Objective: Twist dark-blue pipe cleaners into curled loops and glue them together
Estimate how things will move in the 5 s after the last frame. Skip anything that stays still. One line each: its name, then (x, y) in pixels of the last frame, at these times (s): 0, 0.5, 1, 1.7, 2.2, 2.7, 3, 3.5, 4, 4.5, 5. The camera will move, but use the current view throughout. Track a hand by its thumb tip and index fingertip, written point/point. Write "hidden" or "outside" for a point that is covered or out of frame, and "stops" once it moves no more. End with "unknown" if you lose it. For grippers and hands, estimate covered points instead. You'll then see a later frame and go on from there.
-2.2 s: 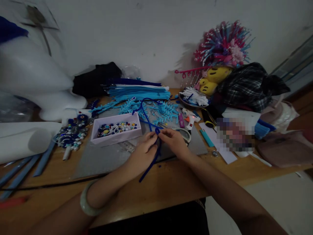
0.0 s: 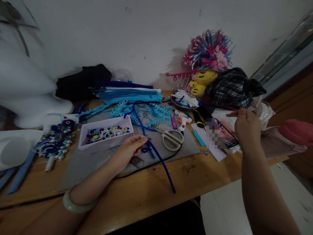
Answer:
dark-blue pipe cleaner with curled loops: (152, 146) (153, 147) (151, 148) (152, 145) (151, 150) (154, 152) (154, 152) (155, 150) (151, 148) stops
left hand: (149, 138)/(145, 144) (151, 140)/(147, 145) (147, 135)/(144, 142) (151, 143)/(151, 145) (148, 141)/(148, 144) (145, 149)/(150, 148) (146, 148)/(147, 153) (146, 147)/(151, 145) (148, 145)/(147, 147) (152, 142)/(153, 144) (148, 138)/(147, 144)
right hand: (242, 111)/(228, 116) (204, 117)/(197, 123) (150, 142)/(151, 144) (151, 140)/(151, 140) (149, 145)/(150, 148) (149, 148)/(150, 150) (149, 149)/(149, 152) (151, 144)/(150, 147) (151, 145)/(149, 147) (153, 136)/(154, 139) (151, 140)/(152, 144)

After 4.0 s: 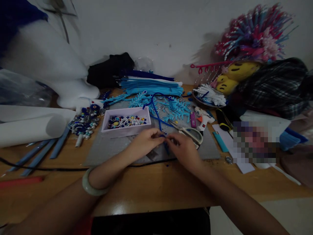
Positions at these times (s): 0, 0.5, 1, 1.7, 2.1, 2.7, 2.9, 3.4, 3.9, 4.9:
left hand: (164, 140)/(162, 142) (169, 138)/(169, 140) (165, 133)/(163, 140) (167, 138)/(167, 132) (165, 138)/(167, 136) (167, 139)/(169, 137) (170, 137)/(168, 134) (172, 139)/(171, 141) (172, 142)/(172, 144) (171, 145)/(168, 146)
right hand: (167, 141)/(164, 143) (170, 132)/(171, 135) (168, 136)/(169, 140) (170, 134)/(171, 138) (170, 136)/(171, 139) (168, 138)/(169, 141) (169, 136)/(169, 139) (171, 134)/(168, 134) (171, 136)/(169, 138) (170, 140)/(170, 145)

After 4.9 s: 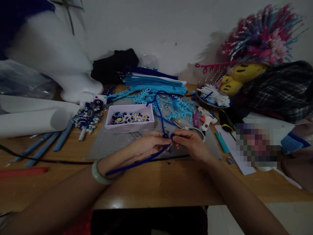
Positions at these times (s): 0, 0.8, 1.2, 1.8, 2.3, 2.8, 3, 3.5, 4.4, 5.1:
dark-blue pipe cleaner with curled loops: (170, 142) (169, 138) (172, 133) (172, 133) (172, 130) (174, 131) (175, 130) (176, 133) (174, 131) (173, 131)
left hand: (174, 143)/(171, 144) (169, 132)/(167, 132) (172, 134)/(169, 136) (170, 135)/(167, 138) (169, 133)/(168, 131) (167, 132)/(166, 125) (168, 133)/(170, 129) (169, 140)/(171, 140) (168, 132)/(166, 128) (169, 132)/(168, 132)
right hand: (173, 138)/(173, 143) (171, 142)/(164, 140) (175, 130)/(176, 134) (174, 131)/(175, 135) (174, 131)/(174, 131) (175, 133)/(176, 133) (174, 133)/(175, 130) (172, 135)/(173, 134) (172, 135)/(172, 133) (171, 134)/(171, 131)

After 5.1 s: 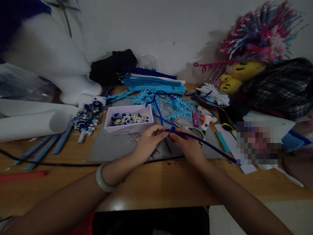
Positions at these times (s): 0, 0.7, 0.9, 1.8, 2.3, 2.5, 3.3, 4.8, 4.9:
dark-blue pipe cleaner with curled loops: (173, 131) (173, 132) (173, 132) (172, 132) (173, 133) (173, 133) (167, 137) (169, 136) (169, 136)
left hand: (169, 133)/(168, 133) (169, 133)/(167, 140) (169, 137)/(168, 144) (169, 132)/(168, 134) (171, 134)/(171, 137) (170, 132)/(169, 137) (164, 136)/(168, 132) (163, 135)/(164, 134) (163, 135)/(163, 134)
right hand: (170, 134)/(171, 132) (171, 135)/(173, 141) (172, 135)/(173, 141) (173, 134)/(171, 137) (175, 133)/(174, 137) (174, 133)/(173, 136) (169, 139)/(169, 143) (171, 135)/(171, 137) (171, 136)/(171, 138)

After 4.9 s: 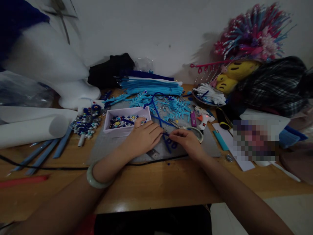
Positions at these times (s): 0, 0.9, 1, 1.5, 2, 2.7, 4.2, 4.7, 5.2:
dark-blue pipe cleaner with curled loops: (167, 136) (165, 126) (168, 128) (168, 131) (163, 133) (167, 138) (168, 135) (167, 134) (167, 139)
left hand: (161, 135)/(161, 134) (167, 131)/(163, 132) (171, 135)/(167, 137) (168, 133)/(165, 135) (168, 135)/(165, 139) (173, 141)/(171, 143) (170, 138)/(170, 139) (169, 136)/(168, 138) (168, 136)/(167, 138)
right hand: (169, 136)/(169, 138) (170, 133)/(166, 132) (168, 134)/(167, 135) (166, 137)/(168, 143) (169, 135)/(172, 141) (170, 134)/(170, 138) (170, 135)/(170, 136) (168, 135)/(167, 136) (169, 135)/(169, 140)

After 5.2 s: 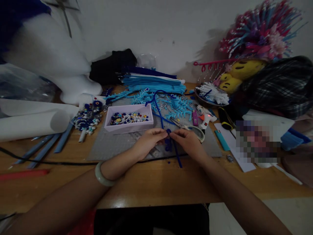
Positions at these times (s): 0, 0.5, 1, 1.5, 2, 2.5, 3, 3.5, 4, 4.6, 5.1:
dark-blue pipe cleaner with curled loops: (168, 137) (166, 141) (168, 142) (168, 139) (168, 144) (169, 142) (168, 134) (168, 134) (167, 135) (166, 141) (165, 138)
left hand: (170, 135)/(168, 136) (168, 134)/(163, 137) (167, 134)/(166, 136) (165, 136)/(170, 133) (164, 139)/(166, 143) (167, 135)/(165, 139) (166, 136)/(168, 139) (170, 134)/(167, 139) (166, 138)/(163, 143) (169, 138)/(164, 147) (164, 132)/(161, 143)
right hand: (170, 134)/(170, 139) (168, 140)/(171, 146) (168, 137)/(167, 142) (170, 135)/(169, 139) (167, 140)/(166, 144) (168, 138)/(167, 140) (170, 132)/(170, 134) (171, 133)/(170, 136) (174, 135)/(172, 139) (172, 134)/(168, 134) (167, 137)/(164, 142)

